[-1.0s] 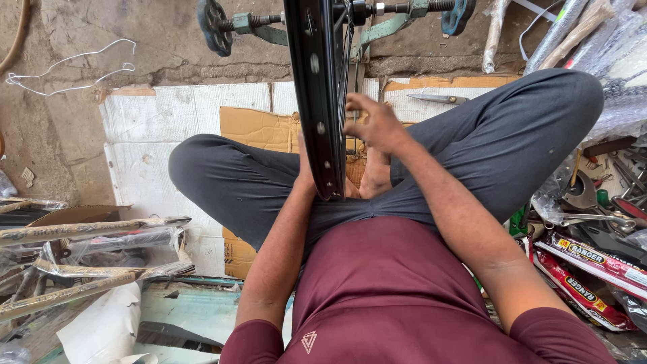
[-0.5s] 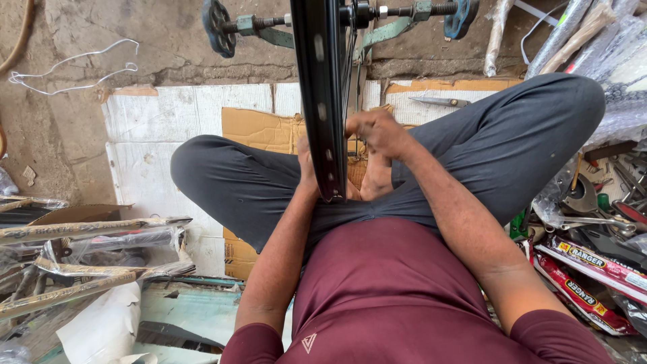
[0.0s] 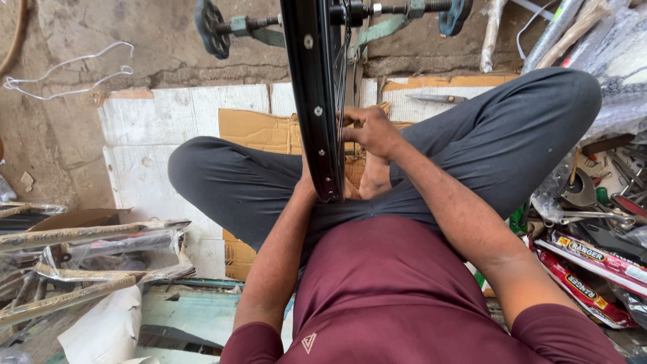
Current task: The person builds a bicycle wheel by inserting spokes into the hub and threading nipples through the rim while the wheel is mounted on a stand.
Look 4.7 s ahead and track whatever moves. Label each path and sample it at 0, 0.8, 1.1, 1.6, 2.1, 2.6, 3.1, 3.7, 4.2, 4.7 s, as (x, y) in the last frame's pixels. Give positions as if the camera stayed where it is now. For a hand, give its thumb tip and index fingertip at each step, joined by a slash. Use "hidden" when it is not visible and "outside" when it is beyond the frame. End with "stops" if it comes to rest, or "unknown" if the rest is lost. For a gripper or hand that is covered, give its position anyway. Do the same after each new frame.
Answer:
left hand: (333, 138)/(336, 132) (338, 134)/(336, 119) (339, 128)/(334, 113) (331, 137)/(335, 116) (337, 128)/(342, 121) (318, 131)/(326, 130) (335, 143)/(336, 139) (329, 128)/(328, 125) (331, 137)/(328, 125) (309, 120)/(320, 128)
right hand: (335, 139)/(337, 124) (338, 138)/(338, 126) (337, 140)/(346, 100) (341, 136)/(338, 120) (335, 125)/(335, 106) (344, 122)/(343, 121) (334, 135)/(335, 121) (329, 130)/(335, 119) (333, 112)/(339, 88) (344, 116)/(342, 112)

